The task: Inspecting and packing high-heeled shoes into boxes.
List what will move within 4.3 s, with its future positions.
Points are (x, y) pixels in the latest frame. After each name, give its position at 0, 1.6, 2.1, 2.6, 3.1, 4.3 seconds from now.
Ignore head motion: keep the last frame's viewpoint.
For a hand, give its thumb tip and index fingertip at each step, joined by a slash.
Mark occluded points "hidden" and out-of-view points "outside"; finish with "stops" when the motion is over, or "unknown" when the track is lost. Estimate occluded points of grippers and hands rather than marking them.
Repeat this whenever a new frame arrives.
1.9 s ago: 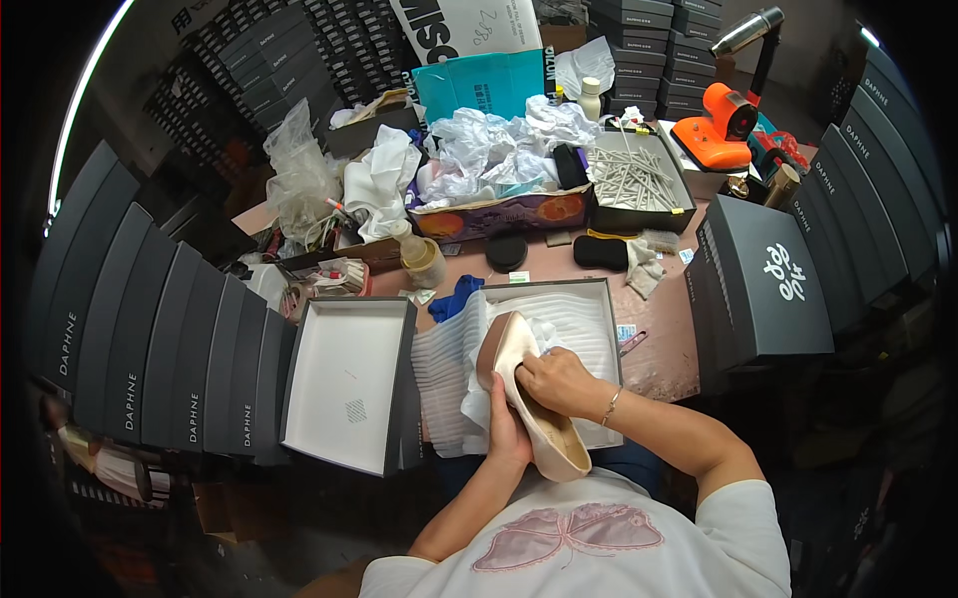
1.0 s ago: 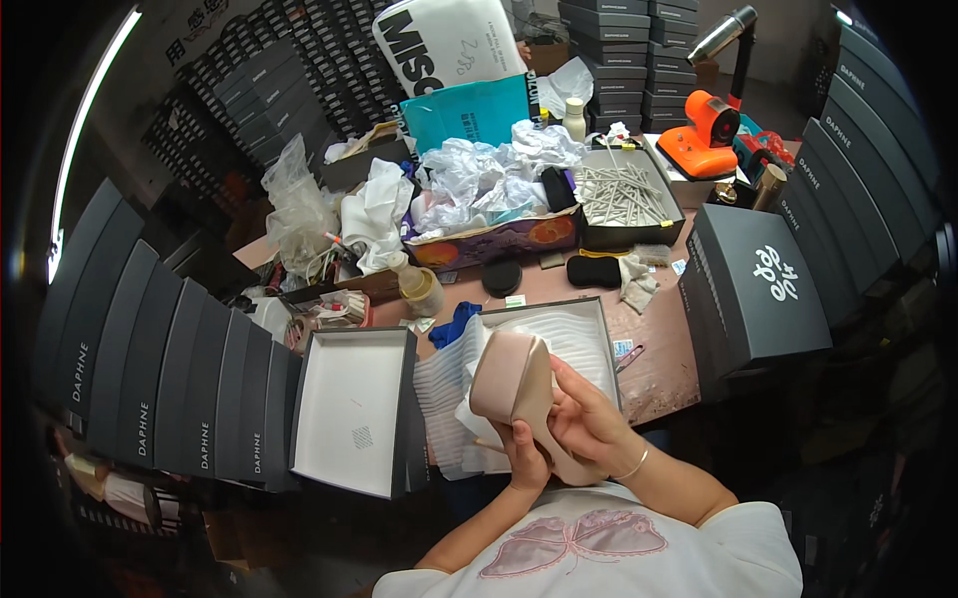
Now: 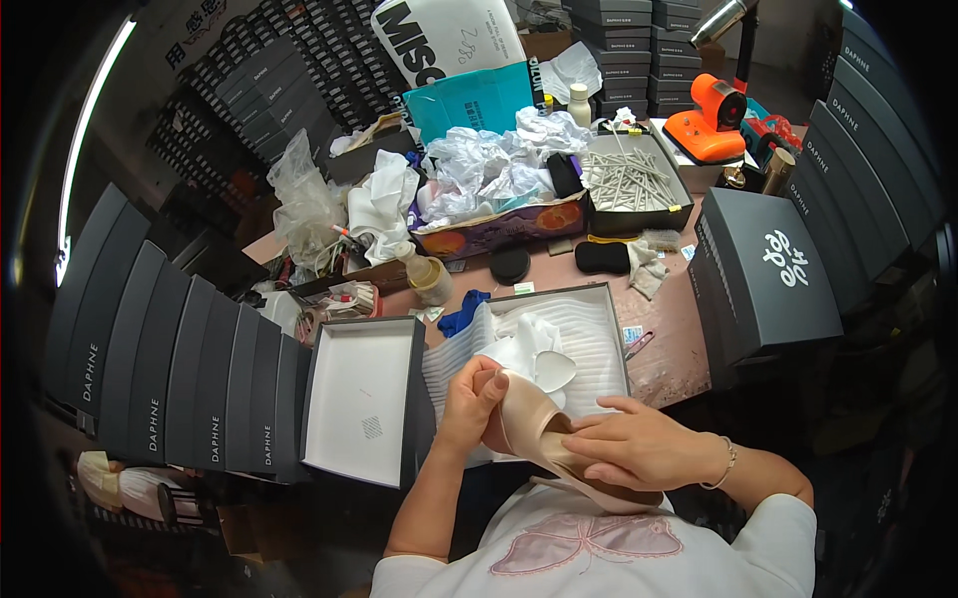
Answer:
champagne satin high-heeled shoe: (546, 434) (510, 447) (520, 437) (540, 460) (532, 443) (527, 435)
white teardrop toe insert: (555, 371) (555, 371) (555, 371) (615, 338) (560, 399) (583, 405)
left hand: (505, 377)/(507, 377) (459, 447)/(460, 415) (454, 403)/(469, 383) (487, 412)/(542, 407) (473, 391)/(518, 382) (478, 405)/(520, 393)
right hand: (590, 481)/(567, 451) (512, 483)/(511, 472) (567, 469)/(546, 448) (605, 352)/(601, 344) (553, 453)/(557, 445) (597, 393)/(600, 382)

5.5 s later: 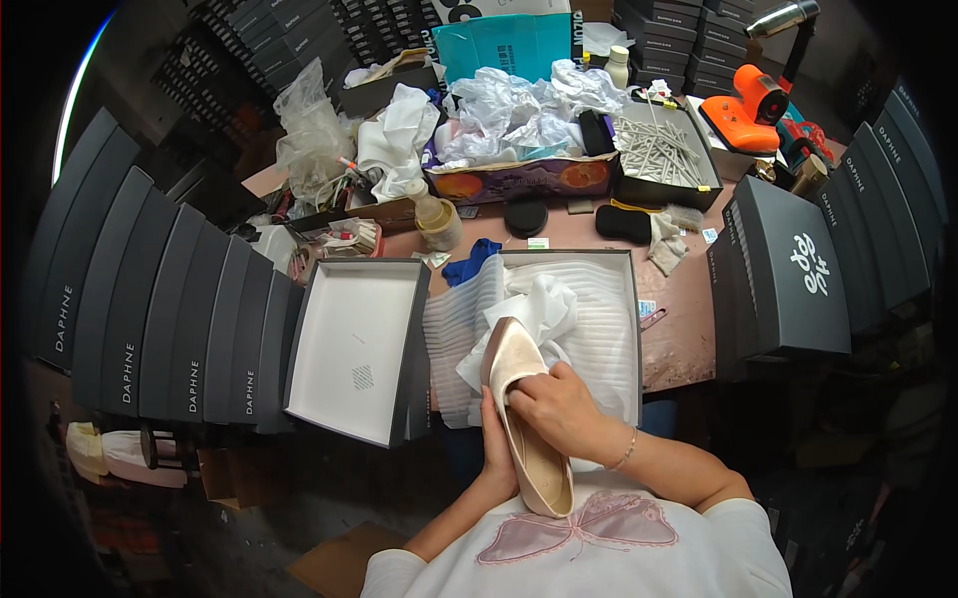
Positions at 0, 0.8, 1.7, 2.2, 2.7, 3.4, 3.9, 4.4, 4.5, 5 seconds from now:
champagne satin high-heeled shoe: (527, 416) (513, 404) (512, 416) (492, 411) (522, 409) (522, 407) (471, 395) (551, 310) (567, 324) (559, 345)
white teardrop toe insert: hidden (568, 378) (509, 388) hidden hidden hidden hidden hidden hidden hidden
crumpled paper wad: hidden hidden hidden (577, 344) (524, 388) (522, 380) hidden hidden hidden hidden
left hand: (482, 385)/(530, 376) (463, 380)/(521, 374) (461, 394)/(514, 381) (448, 388)/(509, 382) (473, 388)/(526, 376) (474, 379)/(530, 370) (415, 365)/(489, 341) (466, 308)/(492, 297) (459, 303)/(482, 291) (455, 316)/(485, 308)
right hand: (524, 412)/(523, 406) (567, 382)/(565, 368) (533, 370)/(518, 329) (582, 359)/(570, 334) (524, 401)/(538, 379) (523, 388)/(532, 344) (509, 390)/(493, 303) (610, 386)/(603, 337) (663, 350)/(622, 326) (664, 321)/(615, 332)

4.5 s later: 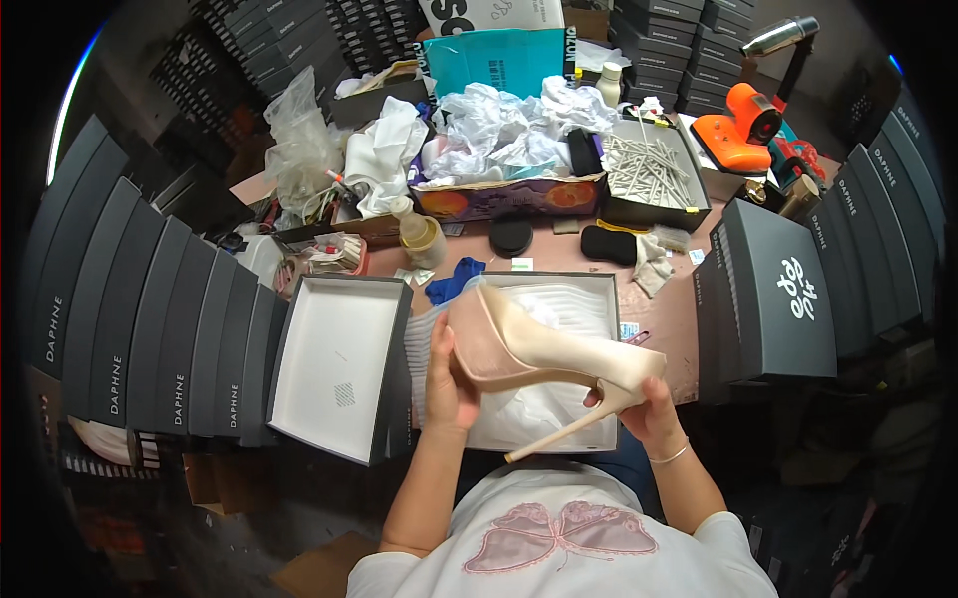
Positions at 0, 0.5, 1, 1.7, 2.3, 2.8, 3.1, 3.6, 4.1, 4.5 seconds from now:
champagne satin high-heeled shoe: (548, 353) (540, 371) (528, 379) (517, 394) (683, 325) (691, 330) (691, 330) (691, 330) hidden hidden
ribbed translucent foam sheet: (573, 312) (573, 312) (573, 312) (573, 312) (573, 312) (574, 332) (599, 324) (582, 320) (663, 346) (663, 346)
white fabric shoe bag: (531, 408) (531, 408) (531, 408) (531, 408) (531, 408) (547, 381) (536, 368) (519, 384) stops
white fabric shoe bag: hidden hidden hidden hidden hidden hidden (513, 308) (513, 308) (513, 308) (525, 324)
left hand: (441, 330)/(464, 316) (436, 341)/(467, 333) (429, 342)/(457, 318) (419, 364)/(448, 307) (511, 373)/(505, 338) (518, 430)/(515, 418) (546, 406)/(544, 384) (584, 383)/(562, 339) (643, 463)/(656, 442) (535, 422)/(536, 402)
right hand: (643, 382)/(602, 356) (647, 350)/(597, 360) (645, 376)/(590, 376) (636, 407)/(598, 395) (670, 369)/(692, 344) (587, 355)/(586, 348) (659, 345)/(657, 329) (619, 314)/(622, 305) (558, 334)/(536, 308) (546, 341)/(552, 310)

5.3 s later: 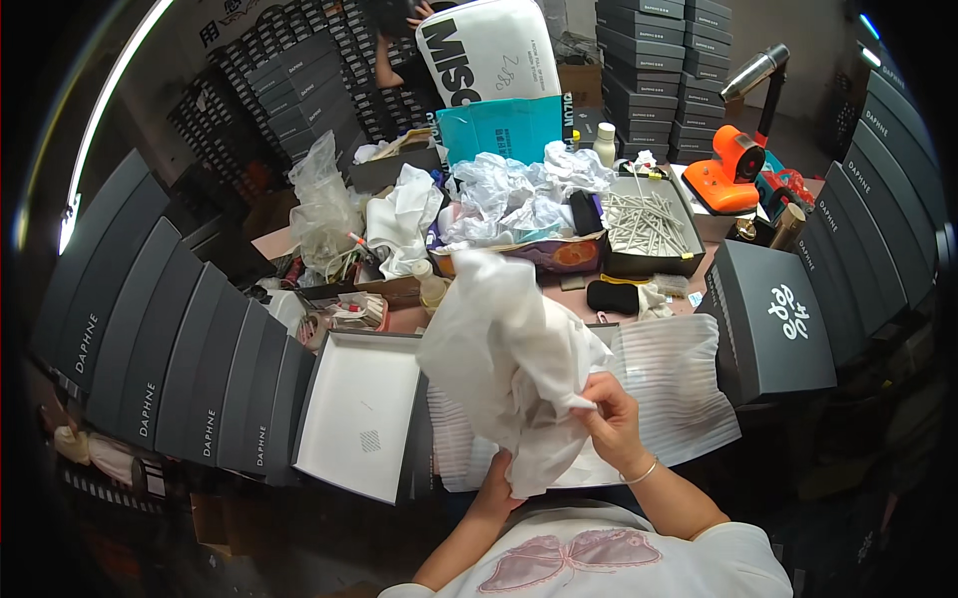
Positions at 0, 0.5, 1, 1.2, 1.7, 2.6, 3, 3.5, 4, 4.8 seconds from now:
champagne satin high-heeled shoe: hidden hidden (412, 443) (452, 425) (622, 361) (508, 387) (505, 405) (508, 436) (518, 444) (507, 439)
white fabric shoe bag: (509, 366) (510, 416) (494, 439) (510, 432) (468, 408) hidden hidden hidden hidden hidden
crumpled paper wad: hidden hidden hidden hidden hidden hidden (500, 377) (516, 432) (523, 412) (538, 365)
thin shoe support stick: hidden hidden hidden hidden (662, 345) (545, 402) (579, 290) hidden hidden hidden
left hand: (505, 437)/(535, 420) (508, 419)/(535, 407) (492, 426)/(516, 417) (486, 422)/(507, 416) (388, 417)/(401, 400) (531, 415)/(518, 384) (453, 391)/(512, 375) (463, 421)/(506, 406) (473, 427)/(520, 412) (460, 427)/(511, 412)
right hand: (570, 410)/(578, 393) (598, 414)/(596, 407) (572, 429)/(568, 426) (589, 464)/(584, 431) (724, 300)/(692, 305) (546, 423)/(555, 421) (587, 305)/(591, 283) (537, 436)/(540, 424) (525, 425)/(513, 414) (567, 407)/(571, 403)

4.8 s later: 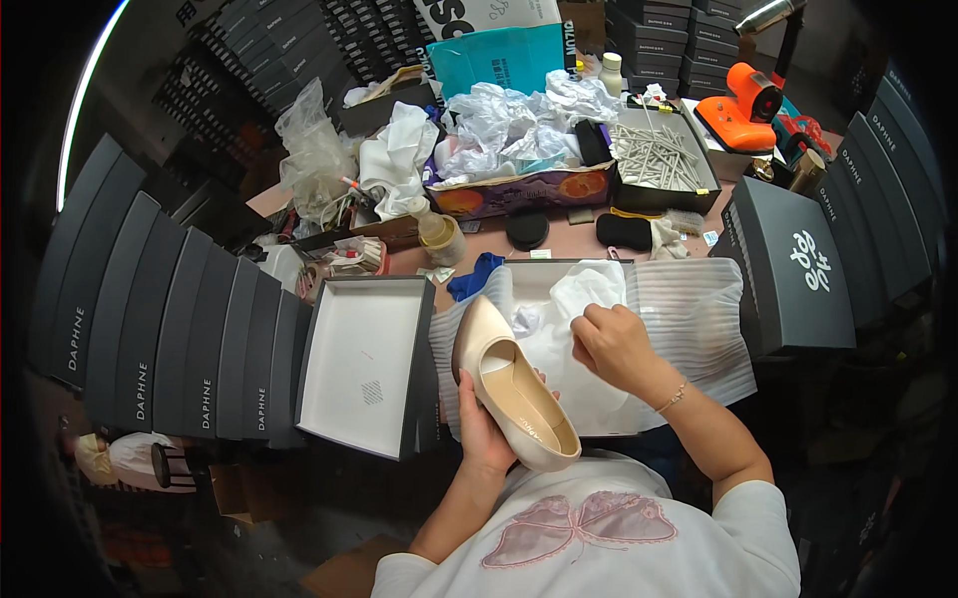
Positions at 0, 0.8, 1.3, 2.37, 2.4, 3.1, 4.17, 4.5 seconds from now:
champagne satin high-heeled shoe: (512, 386) (511, 396) (509, 371) (541, 427) (540, 430) (524, 452) (542, 457) (529, 457)
white teardrop toe insert: (495, 363) (544, 393) (603, 298) stops
white teardrop toe insert: (585, 306) (598, 335) hidden hidden hidden hidden hidden hidden
left hand: (462, 375)/(515, 356) (460, 387)/(504, 368) (503, 420)/(514, 371) (493, 353)/(517, 357) (491, 357)/(516, 361) (466, 390)/(493, 391) (500, 392)/(516, 391) (481, 390)/(500, 384)
right hand: (576, 351)/(579, 346) (577, 408)/(583, 402) (543, 342)/(521, 322) (551, 490)/(525, 431) (552, 479)/(529, 427) (513, 472)/(523, 454) (547, 444)/(549, 429) (534, 465)/(514, 439)

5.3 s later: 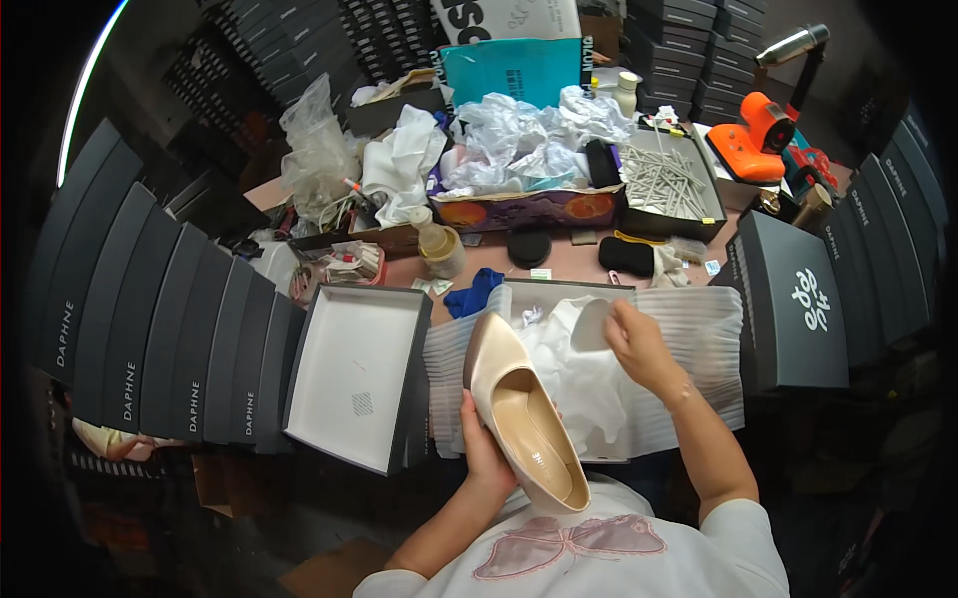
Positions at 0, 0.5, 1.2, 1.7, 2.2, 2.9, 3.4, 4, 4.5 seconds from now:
champagne satin high-heeled shoe: hidden hidden hidden hidden hidden hidden hidden (706, 339) (756, 358)
champagne satin high-heeled shoe: (521, 413) (513, 413) (536, 413) (505, 410) (484, 423) (528, 425) (549, 384) (563, 393) (520, 334)
white teardrop toe insert: (594, 324) (516, 431) (528, 395) hidden hidden hidden hidden hidden hidden
white teardrop toe insert: hidden hidden (598, 327) (547, 356) (473, 393) hidden hidden hidden hidden
crumpled paper wad: (531, 315) (531, 315) (531, 315) (531, 315) (531, 348) (530, 398) (544, 362) hidden hidden
left hand: (461, 392)/(527, 380) (473, 404)/(517, 389) (497, 396)/(549, 392) (489, 418)/(524, 403) (451, 421)/(499, 405) (509, 419)/(548, 411) (514, 369)/(554, 371) (548, 418)/(570, 391) (531, 386)/(527, 340)
right hand: (601, 333)/(600, 330) (535, 443)/(526, 413) (596, 353)/(597, 340) (516, 422)/(518, 414) (538, 317)/(530, 309) (535, 408)/(534, 370) (631, 452)/(619, 421) (724, 387)/(725, 360) (740, 373)/(749, 328)

